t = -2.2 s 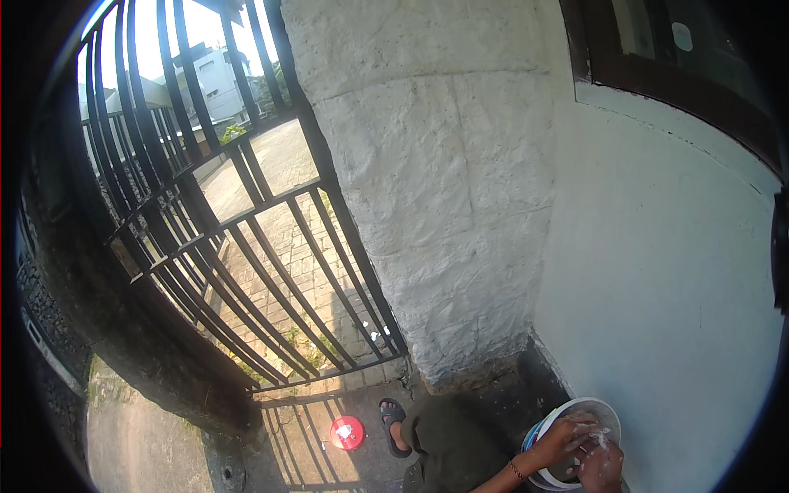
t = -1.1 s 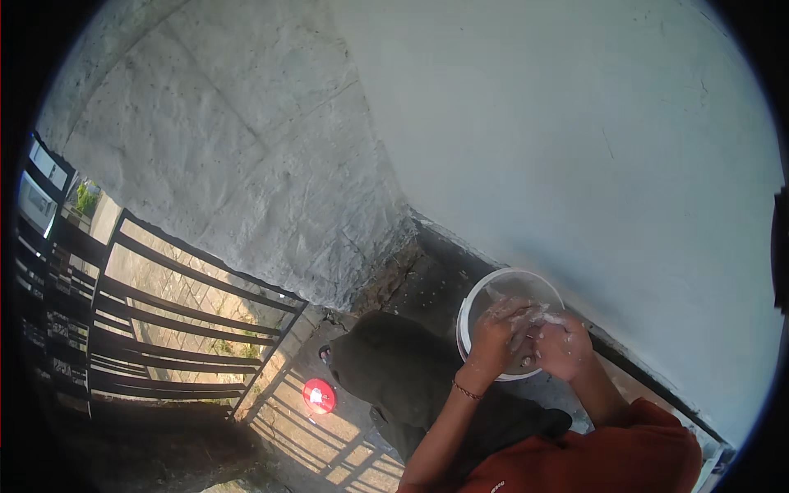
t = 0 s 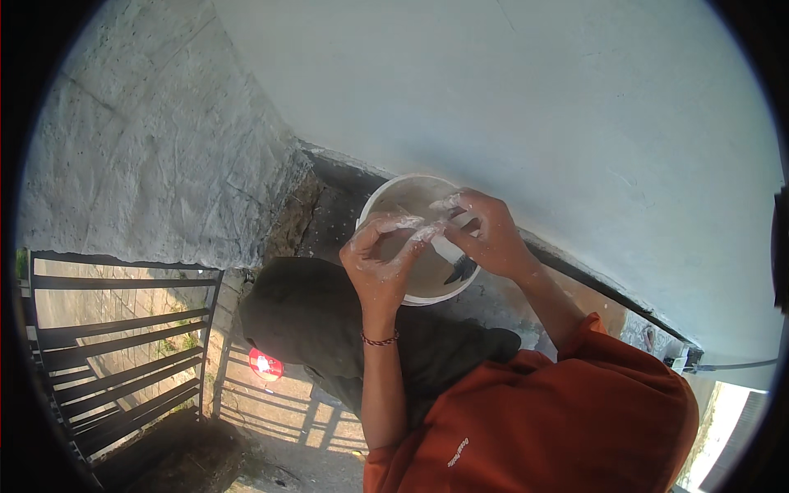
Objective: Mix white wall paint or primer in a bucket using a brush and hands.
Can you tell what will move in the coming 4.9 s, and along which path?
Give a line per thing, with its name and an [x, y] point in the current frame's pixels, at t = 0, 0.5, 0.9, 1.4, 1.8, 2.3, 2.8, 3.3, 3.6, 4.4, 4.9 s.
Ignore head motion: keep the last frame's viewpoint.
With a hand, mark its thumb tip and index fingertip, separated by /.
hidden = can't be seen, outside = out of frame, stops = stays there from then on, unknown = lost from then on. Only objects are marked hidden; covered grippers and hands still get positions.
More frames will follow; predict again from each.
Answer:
white-handled brush with dark bristles: [449, 249] [442, 250] [448, 250] [453, 259] [446, 256] [447, 257] [446, 254] [442, 261] [431, 251] [459, 238] [439, 257]
left hand: [416, 230]/[410, 217] [381, 218]/[388, 212] [392, 222]/[398, 213] [383, 227]/[383, 219] [386, 220]/[384, 204] [384, 221]/[382, 205] [386, 224]/[384, 207] [389, 222]/[385, 203] [414, 235]/[393, 208] [433, 250]/[426, 245] [424, 263]/[423, 246]
right hand: [439, 227]/[435, 215] [418, 232]/[425, 210] [437, 247]/[442, 228] [435, 253]/[438, 232] [406, 231]/[410, 235] [407, 224]/[411, 223] [410, 227]/[408, 223] [412, 235]/[427, 231] [417, 249]/[421, 239] [456, 215]/[459, 214] [411, 231]/[425, 229]

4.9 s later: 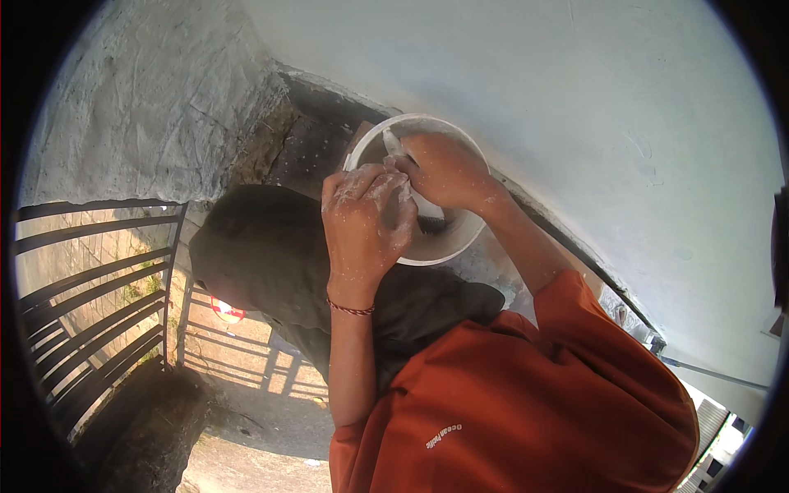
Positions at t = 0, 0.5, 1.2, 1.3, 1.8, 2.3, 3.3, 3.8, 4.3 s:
left hand: [402, 199]/[403, 178] [407, 195]/[401, 181] [360, 166]/[351, 143] [357, 168]/[350, 143] [353, 173]/[346, 147] [354, 167]/[347, 143] [353, 169]/[348, 143] [342, 163]/[348, 146] [331, 166]/[343, 151]
right hand: [390, 161]/[406, 161] [403, 172]/[405, 166] [394, 167]/[401, 167] [392, 168]/[402, 167] [389, 169]/[397, 167] [391, 157]/[400, 156] [394, 161]/[401, 160] [376, 201]/[377, 203] [381, 232]/[383, 229]

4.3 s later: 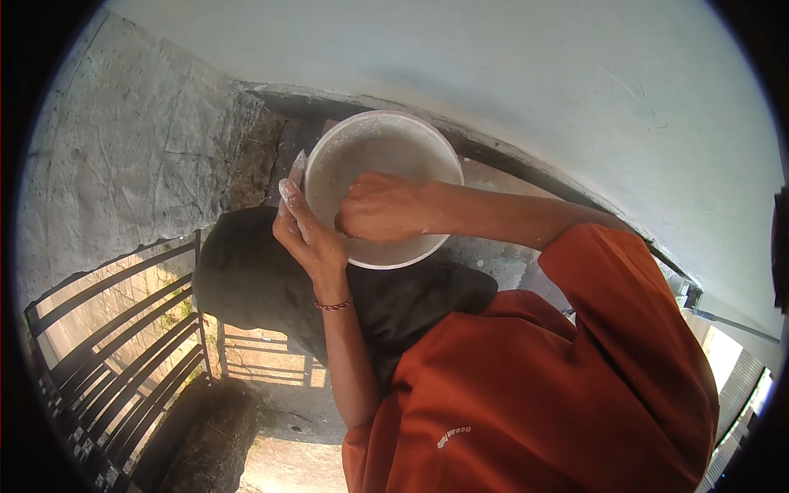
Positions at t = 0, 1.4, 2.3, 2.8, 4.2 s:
white-handled brush with dark bristles: hidden [385, 187] [388, 183] hidden [384, 206]
left hand: [284, 184]/[303, 161] [286, 184]/[304, 159] [289, 184]/[304, 162] [293, 178]/[307, 155] [260, 211]/[295, 177]
right hand: [361, 228]/[365, 225] [353, 169]/[360, 167] [361, 167]/[363, 166] [353, 192]/[354, 192] [338, 211]/[334, 202]

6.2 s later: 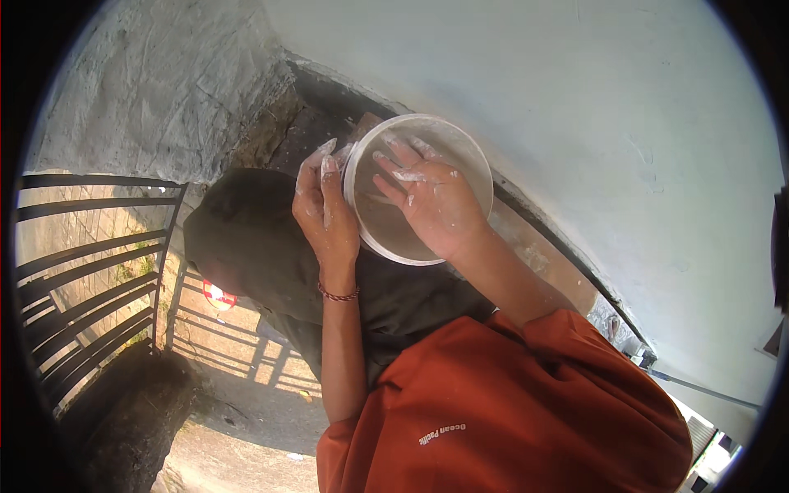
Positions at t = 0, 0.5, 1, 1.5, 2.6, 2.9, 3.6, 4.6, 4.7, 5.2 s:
left hand: [326, 163]/[333, 152] [347, 162]/[340, 149] [343, 164]/[341, 149] [349, 162]/[345, 147] [354, 161]/[352, 146] [354, 160]/[352, 145] [377, 188]/[363, 155] [402, 205]/[400, 164] [407, 206]/[398, 166] [409, 206]/[405, 171]
right hand: [404, 165]/[401, 138] [432, 157]/[422, 132] [403, 160]/[399, 151] [395, 160]/[395, 157] [401, 166]/[399, 150] [397, 160]/[397, 156] [423, 179]/[427, 176] [419, 184]/[412, 175] [420, 184]/[414, 174] [422, 184]/[422, 179]

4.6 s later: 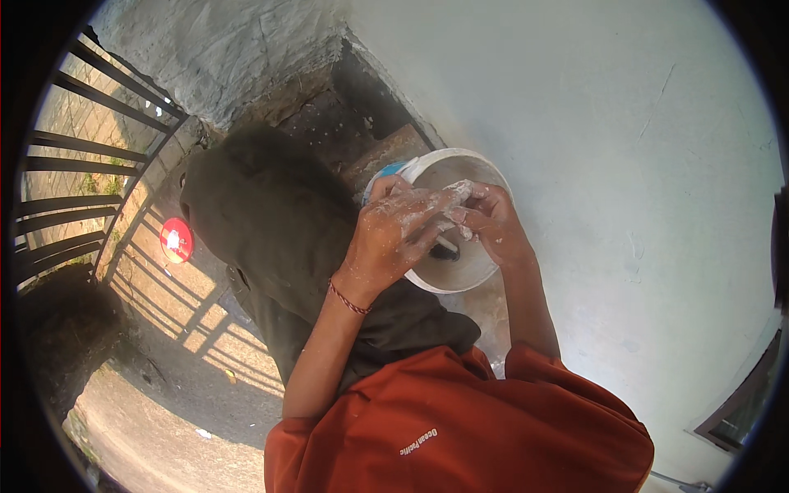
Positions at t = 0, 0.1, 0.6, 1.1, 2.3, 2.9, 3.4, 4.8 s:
right hand: [450, 213]/[443, 201] [451, 213]/[445, 202] [451, 214]/[451, 209] [463, 206]/[460, 213] [468, 204]/[448, 213] [470, 209]/[449, 217] [462, 214]/[445, 224] [475, 207]/[455, 193]

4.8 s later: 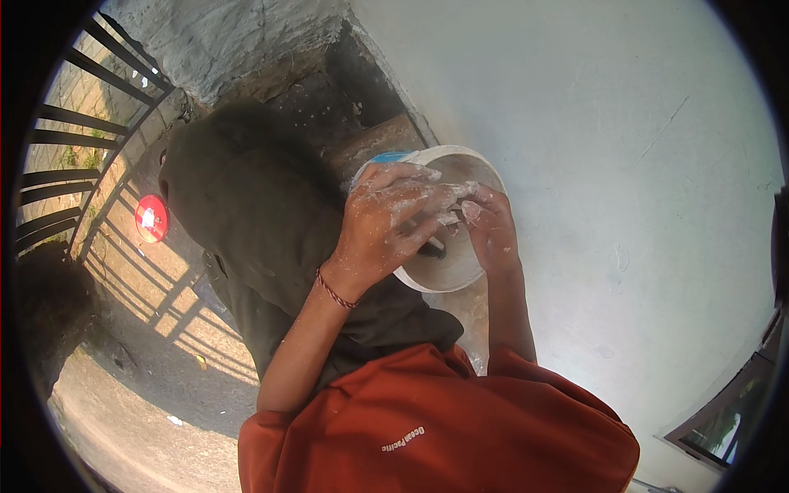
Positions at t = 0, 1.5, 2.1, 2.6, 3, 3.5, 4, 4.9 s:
left hand: [434, 219]/[450, 188] [424, 219]/[432, 194] [439, 199]/[448, 181] [432, 199]/[441, 182] [426, 198]/[435, 176] [422, 219]/[441, 193] [416, 216]/[435, 192] [416, 214]/[432, 195]
right hand: [468, 207]/[448, 191] [444, 203]/[440, 197] [414, 202]/[402, 178] [403, 206]/[391, 182] [437, 211]/[434, 194] [453, 210]/[444, 194] stops

